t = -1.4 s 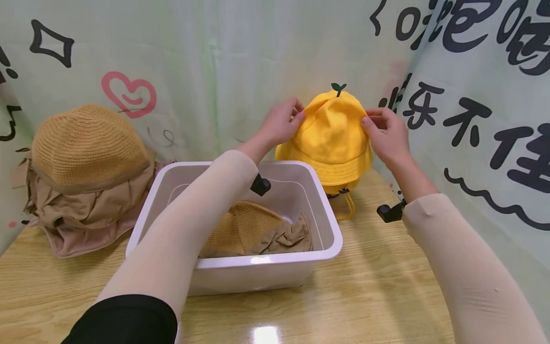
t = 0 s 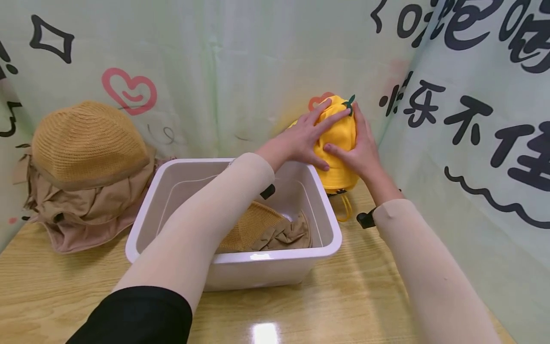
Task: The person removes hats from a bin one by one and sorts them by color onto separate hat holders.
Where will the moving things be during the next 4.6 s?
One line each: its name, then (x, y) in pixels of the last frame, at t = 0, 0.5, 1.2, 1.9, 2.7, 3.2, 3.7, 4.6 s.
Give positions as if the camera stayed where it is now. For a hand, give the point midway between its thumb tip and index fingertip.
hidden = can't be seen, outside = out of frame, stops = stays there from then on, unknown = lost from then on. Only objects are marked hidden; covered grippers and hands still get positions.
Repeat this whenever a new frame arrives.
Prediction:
left hand: (346, 141) (340, 132) (327, 128) (340, 139) unknown
right hand: (346, 125) (344, 99) (332, 106) (343, 117) (338, 147) (343, 144) (336, 147) (297, 213)

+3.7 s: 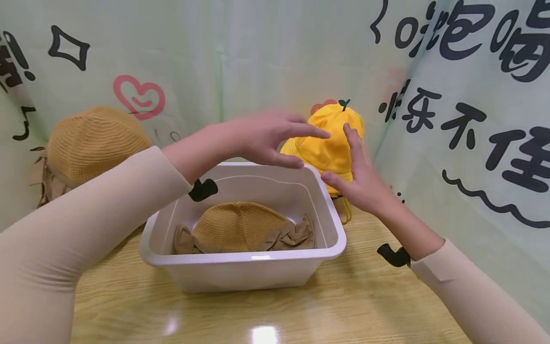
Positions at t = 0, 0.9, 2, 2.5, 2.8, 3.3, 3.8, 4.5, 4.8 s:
left hand: (322, 155) (266, 210) (286, 222) (290, 226) (286, 220) (266, 211) (254, 208) (262, 198) (257, 194)
right hand: (339, 150) (302, 213) unknown

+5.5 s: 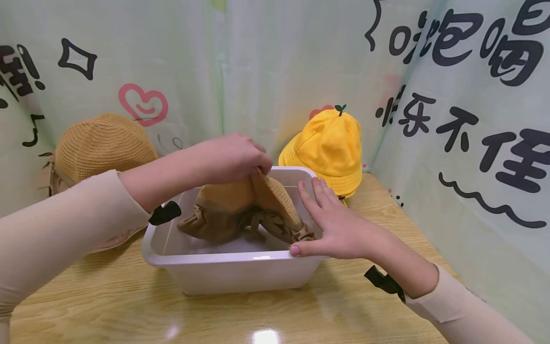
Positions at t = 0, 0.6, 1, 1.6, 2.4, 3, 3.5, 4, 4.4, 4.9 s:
tan woven hat with ruffled brown brim: (243, 201) (245, 174) (235, 156) (198, 129) (133, 97) (109, 111) (111, 123) (111, 124) (121, 125) (126, 114)
left hand: (266, 173) (262, 140) (251, 109) (207, 63) (127, 10) (102, 31) (100, 49) (109, 54) (110, 50) (108, 62)

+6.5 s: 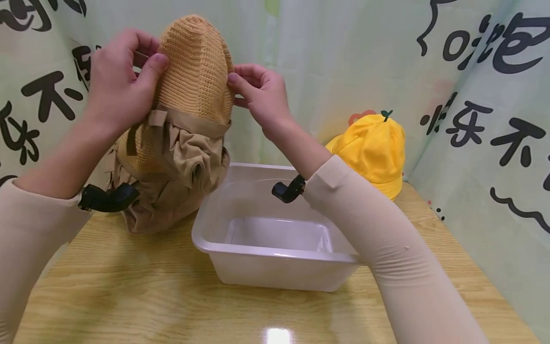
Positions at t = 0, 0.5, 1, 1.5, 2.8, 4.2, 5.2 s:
tan woven hat with ruffled brown brim: (191, 98) (174, 95) (159, 108) (159, 122) (164, 143) (157, 148) (157, 148)
left hand: (175, 57) (137, 38) (118, 54) (120, 75) (161, 102) (176, 124) (177, 126)
right hand: (236, 77) (236, 69) (218, 82) (213, 96) (204, 114) (169, 125) (173, 122)

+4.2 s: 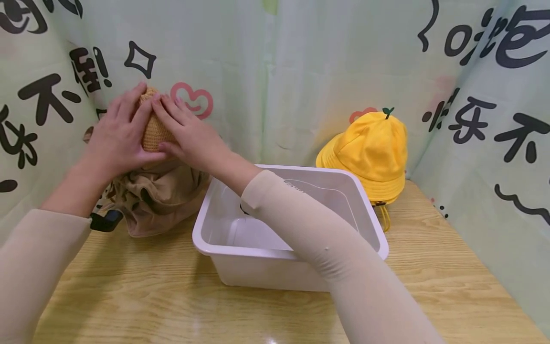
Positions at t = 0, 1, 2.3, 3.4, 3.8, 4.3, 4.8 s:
left hand: (174, 124) (175, 126) (123, 125) (120, 139) (111, 139) (125, 138) (148, 154)
right hand: (167, 124) (171, 121) (203, 130) (204, 153) (215, 145) (196, 137) (149, 136)

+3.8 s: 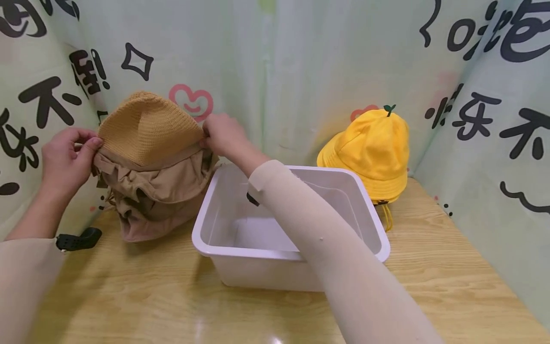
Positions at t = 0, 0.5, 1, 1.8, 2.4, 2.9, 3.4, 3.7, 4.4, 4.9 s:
tan woven hat with ruffled brown brim: (153, 149) (153, 155) (152, 160) (155, 162) (155, 164) (157, 162) (154, 161) (153, 162) (154, 164) (159, 163)
left hand: (111, 141) (124, 139) (148, 155) (145, 157) (143, 165) (148, 144) (141, 153) (155, 162) (156, 174) (155, 135)
right hand: (214, 146) (196, 138) (147, 137) (170, 113) (171, 116) (170, 115) (171, 133) (174, 148) (171, 160) (194, 137)

